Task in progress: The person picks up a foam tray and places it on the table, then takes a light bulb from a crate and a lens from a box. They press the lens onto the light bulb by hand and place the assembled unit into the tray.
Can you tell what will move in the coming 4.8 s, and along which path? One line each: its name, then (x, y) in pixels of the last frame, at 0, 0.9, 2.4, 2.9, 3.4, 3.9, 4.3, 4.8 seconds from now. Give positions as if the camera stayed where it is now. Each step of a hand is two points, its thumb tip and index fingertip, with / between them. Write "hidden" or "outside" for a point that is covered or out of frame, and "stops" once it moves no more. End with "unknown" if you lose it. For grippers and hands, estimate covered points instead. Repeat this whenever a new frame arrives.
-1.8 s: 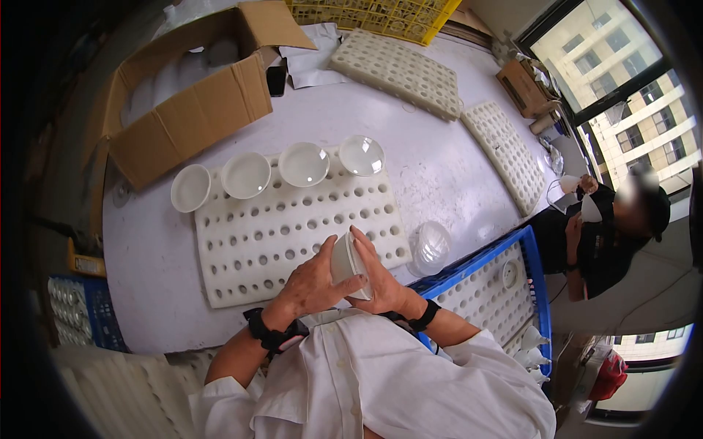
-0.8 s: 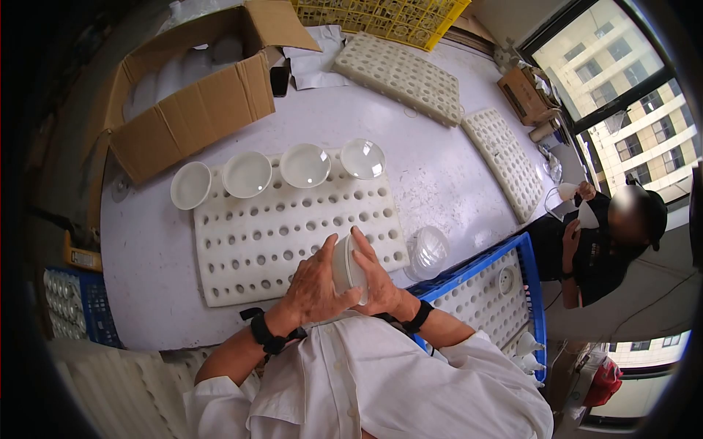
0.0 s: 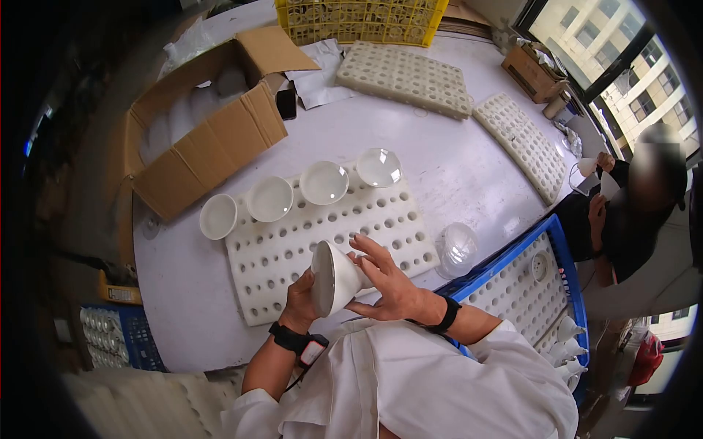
white light bulb with lens: (333, 279) (319, 259) (321, 263) (327, 258) (331, 263) (323, 274) (329, 282) (350, 239)
left hand: (308, 270)/(336, 253) (301, 259)/(316, 252) (318, 276)/(316, 250) (300, 248)/(321, 248) (301, 244)/(307, 241) (303, 236)/(308, 232) (322, 241)/(329, 244) (306, 229)/(326, 236)
right hand: (348, 305)/(360, 257) (333, 276)/(335, 240) (343, 272)/(334, 243) (348, 278)/(340, 228) (338, 288)/(331, 247) (337, 277)/(328, 285) (342, 280)/(336, 298) (372, 233)/(344, 251)

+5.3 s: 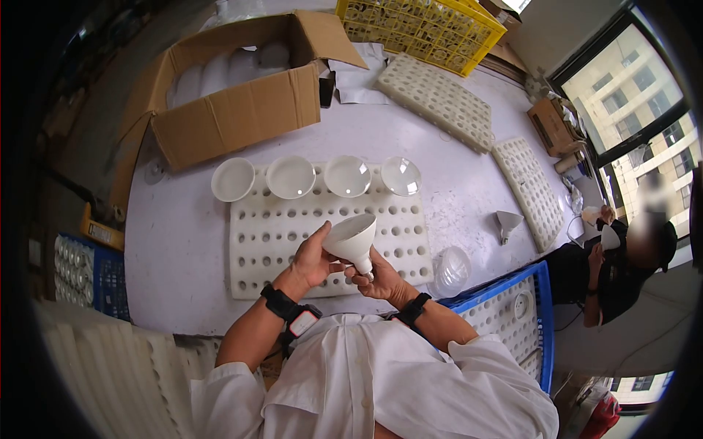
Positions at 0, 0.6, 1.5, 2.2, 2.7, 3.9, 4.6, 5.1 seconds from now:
white light bulb with lens: (351, 239) (352, 237) (338, 245) (289, 255) (230, 233) stops
white cone-shaped light bulb: (507, 224) (507, 224) (507, 224) (507, 224) (507, 224) (492, 222) (359, 260) (363, 268)
left hand: (326, 221)/(347, 232) (339, 216)/(345, 226) (328, 256)/(330, 227) (289, 261)/(278, 239) (228, 235)/(218, 225) (273, 268)/(276, 275) (356, 285)/(361, 264) (361, 294)/(360, 272)
right hand: (370, 241)/(341, 255) (362, 243)/(335, 260) (384, 248)/(356, 241) (315, 279)/(310, 256) (357, 287)/(342, 257) (481, 238)/(484, 240) (400, 281)/(401, 265) (450, 266)/(466, 250)

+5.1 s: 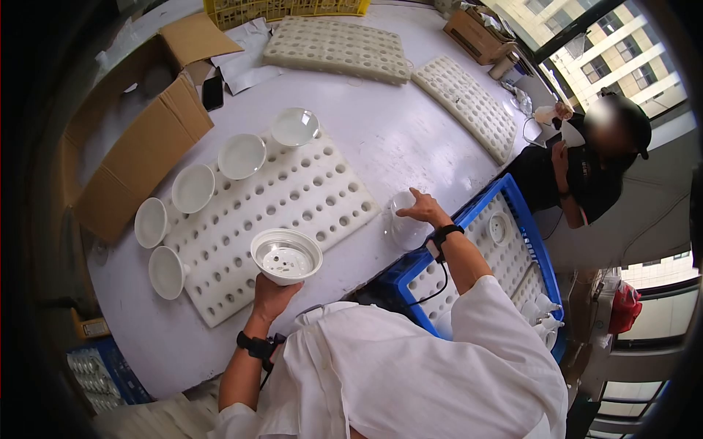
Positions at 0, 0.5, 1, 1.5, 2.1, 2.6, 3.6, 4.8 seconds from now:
white cone-shaped light bulb: (286, 258) (309, 250) (297, 254) (296, 251) (295, 255) (298, 252) (303, 257) (298, 268)
clear round lens: (409, 212) (323, 242) (296, 251) (297, 248) (301, 251) (300, 252) (301, 259) (293, 270)
left hand: (302, 282)/(293, 260) (311, 272)/(299, 251) (308, 275)/(297, 257) (310, 276)/(303, 263) (312, 279)/(294, 245) (316, 262)/(288, 232) (307, 254)/(294, 222) (307, 277)/(287, 227)
right hand: (399, 214)/(413, 190) (338, 272)/(308, 213) (325, 276)/(297, 222) (321, 281)/(301, 214) (318, 281)/(301, 220) (315, 278)/(302, 225) (318, 277)/(306, 241) (317, 280)/(294, 257)

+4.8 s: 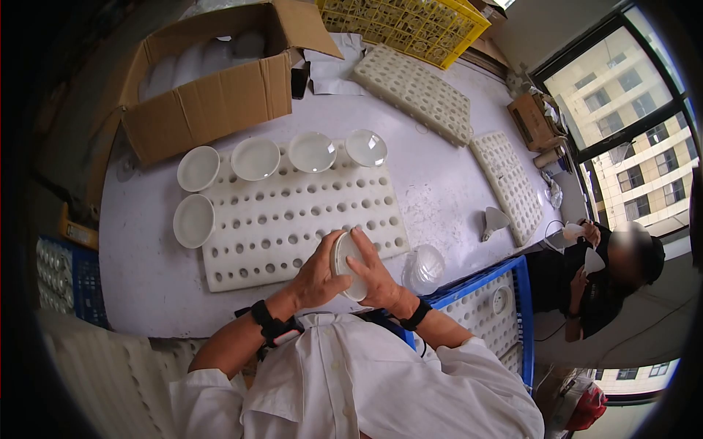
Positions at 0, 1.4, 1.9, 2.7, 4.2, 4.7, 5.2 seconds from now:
white cone-shaped light bulb: (348, 267) (355, 259) (328, 259) (320, 264) (257, 211) stops
white cone-shaped light bulb: (494, 221) (494, 221) (494, 221) (494, 221) (500, 214) (411, 234) (361, 259)
clear round lens: (351, 266) (356, 257) (324, 259) (321, 265) (257, 210) stops
clear round lens: hidden hidden hidden hidden hidden (452, 261) (434, 263)
left hand: (347, 279)/(342, 230) (350, 269)/(349, 223) (313, 250)/(331, 234) (328, 270)/(320, 236) (252, 247)/(249, 248) (362, 261)/(355, 265) (345, 284)/(345, 273)
right hand: (344, 287)/(345, 256) (350, 280)/(364, 247) (364, 263)/(358, 233) (340, 267)/(334, 242) (481, 221)/(476, 227) (377, 272)/(370, 267) (418, 261)/(438, 245)

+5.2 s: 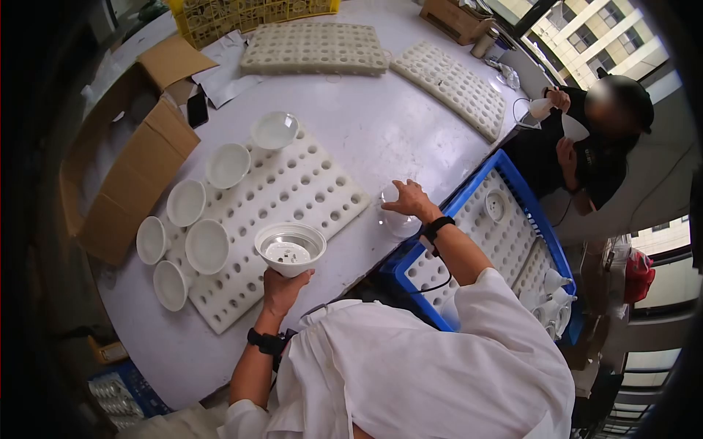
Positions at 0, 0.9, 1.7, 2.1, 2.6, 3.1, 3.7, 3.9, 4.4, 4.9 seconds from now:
white cone-shaped light bulb: (290, 249) (311, 243) (301, 250) (298, 247) (295, 249) (287, 249) (289, 245) (287, 245) (284, 245) (290, 243)
clear round lens: (399, 203) (341, 214) (309, 240) (307, 237) (302, 241) (299, 243) (295, 242) (292, 242) (286, 235) (285, 232)
left hand: (308, 272)/(306, 261) (311, 266)/(301, 250) (313, 270)/(302, 253) (313, 272)/(305, 259) (305, 268)/(293, 253) (316, 270)/(290, 237) (318, 263)/(274, 215) (313, 263)/(273, 216) (276, 238)/(284, 221) (260, 238)/(294, 223)
right hand: (385, 208)/(399, 181) (358, 243)/(339, 184) (337, 267)/(313, 209) (323, 275)/(306, 210) (316, 276)/(294, 214) (312, 273)/(293, 218) (311, 272)/(293, 217) (309, 273)/(291, 218) (309, 273)/(287, 210) (306, 246)/(303, 190)

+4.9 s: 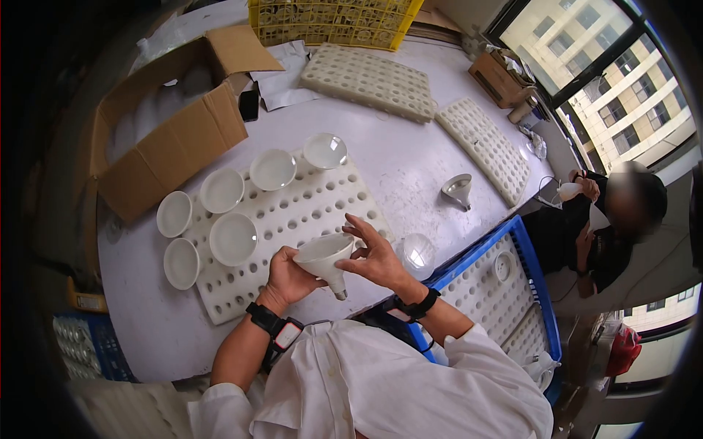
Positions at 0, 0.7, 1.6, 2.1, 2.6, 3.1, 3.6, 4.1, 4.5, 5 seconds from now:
white cone-shaped light bulb: (326, 259) (326, 264) (291, 217) stops
white cone-shaped light bulb: (458, 190) (458, 190) (462, 183) (451, 168) (384, 224) (344, 253) (356, 255) (341, 260) stops
clear round lens: (324, 248) (326, 264) (291, 217) stops
clear round lens: hidden hidden hidden hidden (425, 247) (419, 249) (362, 253) (353, 258) stops
left hand: (294, 246)/(327, 242) (327, 272)/(315, 245) (281, 222)/(272, 214) (333, 258)/(324, 250) (340, 272)/(343, 254) (326, 282)/(328, 268) (333, 281)/(329, 262) (334, 286)/(333, 268) (336, 291)/(333, 276) (339, 288)/(335, 274)
right hand: (338, 265)/(347, 214) (340, 261)/(331, 245) (460, 200)/(465, 195) (426, 194)/(426, 198) (377, 265)/(377, 241) (409, 262)/(419, 231) (370, 287)/(355, 228) (362, 292)/(346, 233) (365, 290)/(350, 236) (350, 294)/(349, 231)

